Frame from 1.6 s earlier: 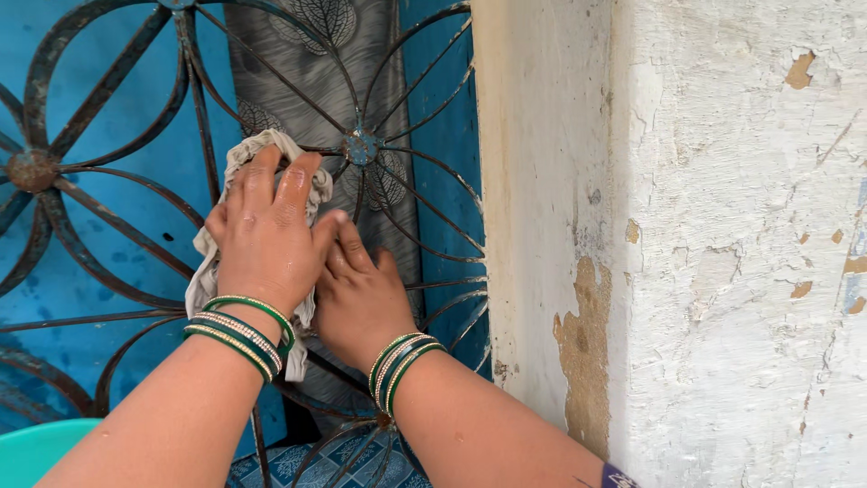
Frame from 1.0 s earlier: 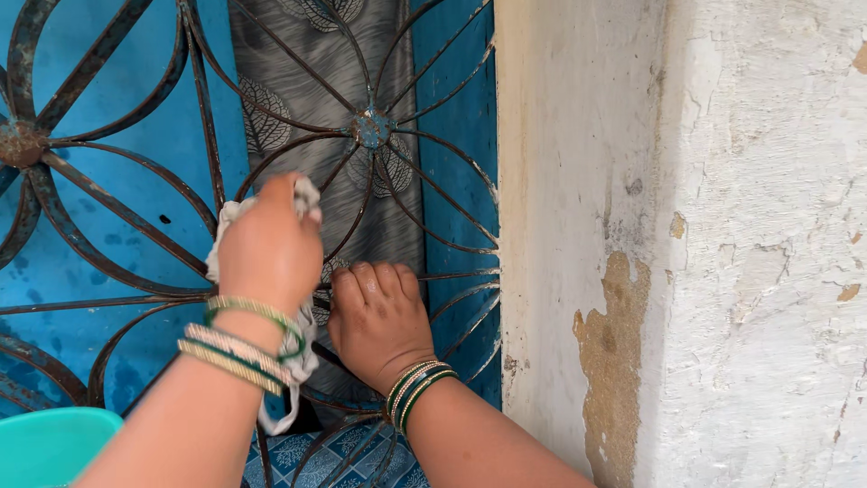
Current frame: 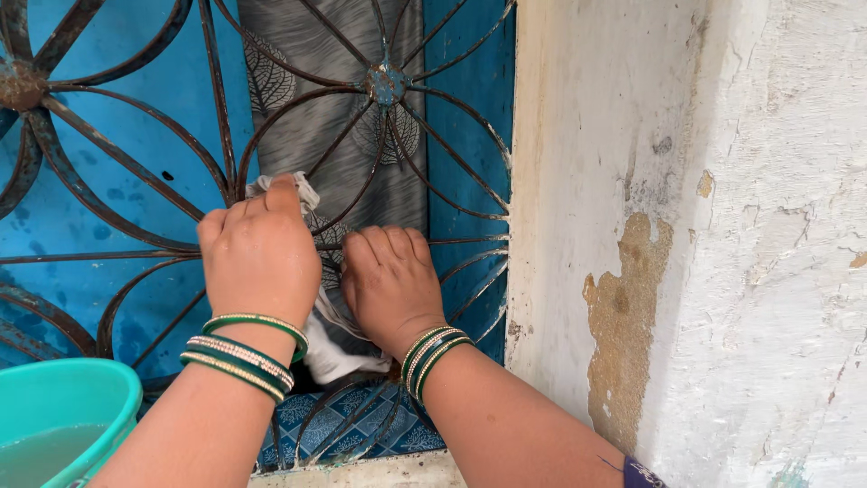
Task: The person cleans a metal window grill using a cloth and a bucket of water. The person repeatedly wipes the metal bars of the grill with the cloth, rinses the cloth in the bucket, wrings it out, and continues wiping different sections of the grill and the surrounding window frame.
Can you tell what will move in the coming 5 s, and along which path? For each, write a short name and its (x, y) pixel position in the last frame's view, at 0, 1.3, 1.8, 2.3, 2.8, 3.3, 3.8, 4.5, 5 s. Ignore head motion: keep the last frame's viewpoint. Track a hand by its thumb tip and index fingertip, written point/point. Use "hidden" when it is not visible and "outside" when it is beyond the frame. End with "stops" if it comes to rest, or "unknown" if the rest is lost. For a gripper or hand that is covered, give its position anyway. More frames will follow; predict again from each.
light grey cleaning cloth: (318, 291) (205, 345) (235, 438) outside (178, 326) (186, 336) (208, 349) (193, 373) (210, 368)
left hand: (288, 214)/(287, 176) (210, 281)/(195, 218) (143, 384)/(117, 351) (186, 367)/(228, 348) (246, 333)/(211, 294) (246, 332)/(223, 353) (242, 356)/(232, 360) (230, 358)/(222, 360) (232, 374)/(221, 367)
right hand: (351, 273)/(347, 245) (248, 280)/(226, 278) (282, 320)/(282, 324) (221, 392)/(208, 379) (289, 360)/(292, 314) (297, 348)/(305, 303) (305, 351)/(309, 311) (306, 347)/(308, 316) (307, 343)/(310, 314)

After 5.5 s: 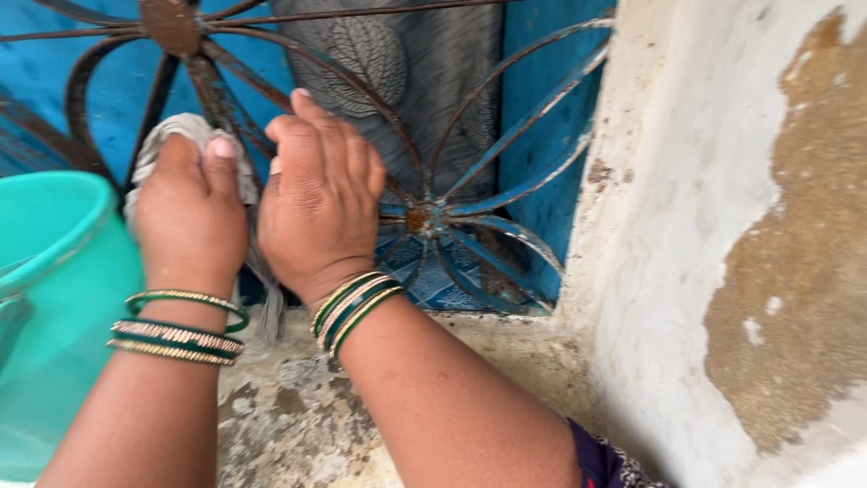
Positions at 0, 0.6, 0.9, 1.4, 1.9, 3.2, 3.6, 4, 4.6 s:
light grey cleaning cloth: (190, 156) (217, 3) (303, 109) (150, 88) (154, 34) (324, 204) (430, 101) (405, 47) (427, 207)
left hand: (227, 141)/(208, 167) (334, 93)/(313, 81) (414, 173)/(404, 156) (328, 128)/(339, 84) (287, 132)/(321, 100) (429, 246)/(434, 179) (498, 139)/(506, 98) (498, 82)/(497, 56) (480, 243)/(494, 183)
right hand: (281, 161)/(278, 121) (359, 109)/(352, 105) (416, 97)/(409, 68) (322, 53)/(353, 10) (443, 178)/(423, 78) (498, 274)/(489, 188) (467, 257)/(468, 235) (459, 277)/(465, 208) (466, 398)/(499, 305)

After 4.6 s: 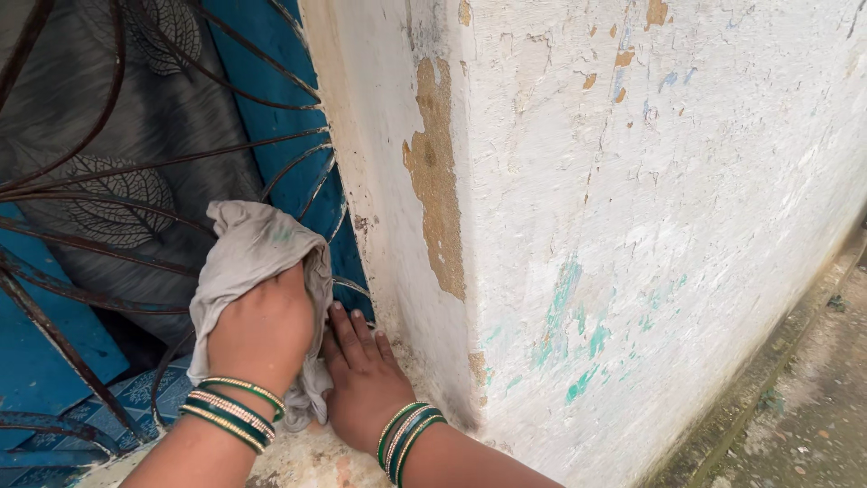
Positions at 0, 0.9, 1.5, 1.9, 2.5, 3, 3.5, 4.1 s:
light grey cleaning cloth: (255, 271) (341, 240) (296, 272) (308, 244) (291, 277) (319, 293) (341, 312) (332, 305)
left hand: (294, 278)/(288, 245) (321, 189)/(314, 167) (311, 306)/(315, 290) (343, 276)/(343, 273) (319, 312)/(323, 301) (330, 336)/(343, 319) (363, 350)/(368, 340) (352, 334)/(361, 324)
right hand: (329, 385)/(324, 318) (306, 378)/(323, 318) (339, 365)/(336, 313) (334, 379)/(337, 342) (346, 381)/(339, 374) (363, 422)/(372, 428) (390, 368)/(383, 367) (381, 357)/(371, 325)

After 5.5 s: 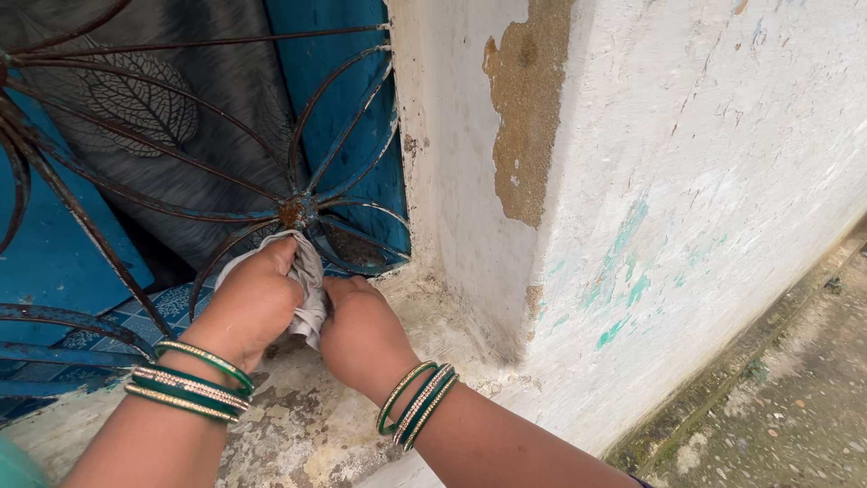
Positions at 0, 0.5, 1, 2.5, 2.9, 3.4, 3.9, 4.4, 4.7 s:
light grey cleaning cloth: (298, 278) (257, 317) (247, 264) (219, 246) (202, 137) outside hidden outside outside
left hand: (295, 303)/(299, 262) (264, 348)/(263, 308) (225, 283)/(218, 247) (206, 287)/(189, 247) (241, 212)/(228, 142) (114, 20)/outside unknown
right hand: (330, 326)/(321, 292) (301, 330)/(281, 317) (248, 319)/(259, 245) (197, 330)/(223, 238) (257, 217)/(264, 131) (158, 39)/outside unknown

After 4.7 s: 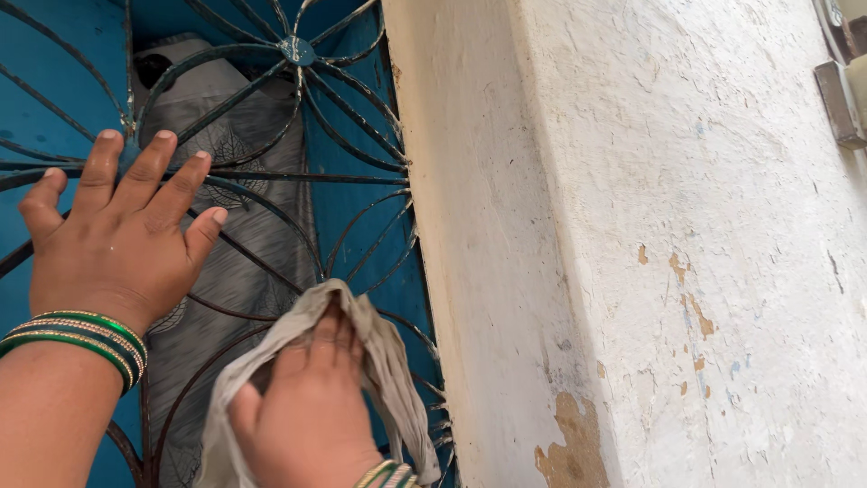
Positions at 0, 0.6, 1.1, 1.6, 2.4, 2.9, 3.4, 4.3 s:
light grey cleaning cloth: (318, 352) (317, 366) (307, 320) (321, 304) (319, 231) (264, 219) (236, 205) (337, 203)
left hand: (209, 221)/(189, 162) (214, 219)/(195, 162) (213, 223)/(189, 166) (225, 213)/(196, 157) (209, 142)/(221, 120) (201, 159)/(213, 112) (165, 150)/(152, 92) (215, 162)/(217, 115)
right hand: (238, 402)/(306, 334) (284, 376)/(335, 314) (282, 304)/(324, 255) (290, 291)/(339, 244) (320, 220)/(320, 194) (280, 169)/(285, 153) (236, 171)/(242, 144) (324, 175)/(359, 127)

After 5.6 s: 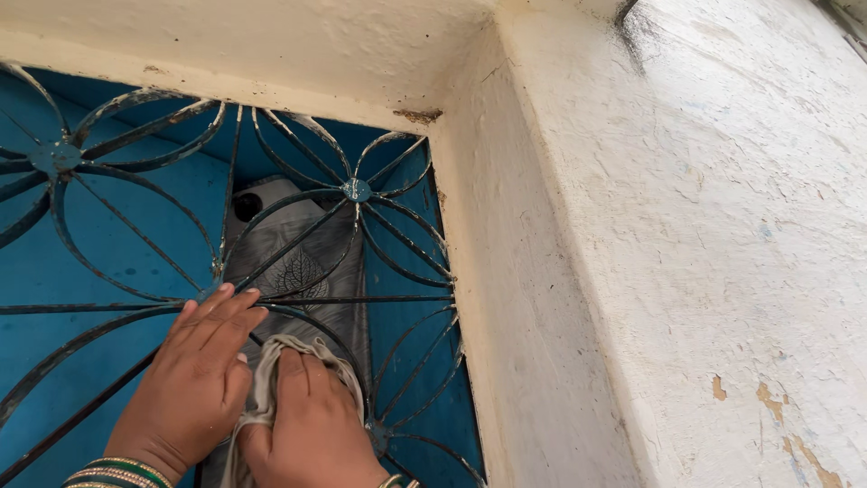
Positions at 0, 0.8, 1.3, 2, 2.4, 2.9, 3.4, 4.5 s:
light grey cleaning cloth: (291, 373) (258, 421) outside (339, 430) (285, 413) (324, 419) (192, 388) (188, 344)
left hand: (233, 351)/(259, 308) (205, 353)/(211, 299) (224, 370)/(244, 311) (224, 376)/(240, 300) (215, 378)/(231, 302) (173, 370)/(160, 298) (82, 413)/(112, 329) (90, 411)/(110, 328)
right hand: (262, 413)/(292, 344) (264, 365)/(277, 353) (318, 413)/(317, 393) (353, 378)/(353, 363) (277, 320)/(302, 322) (320, 337)/(323, 322) (140, 402)/(135, 335) (178, 296)/(177, 245)

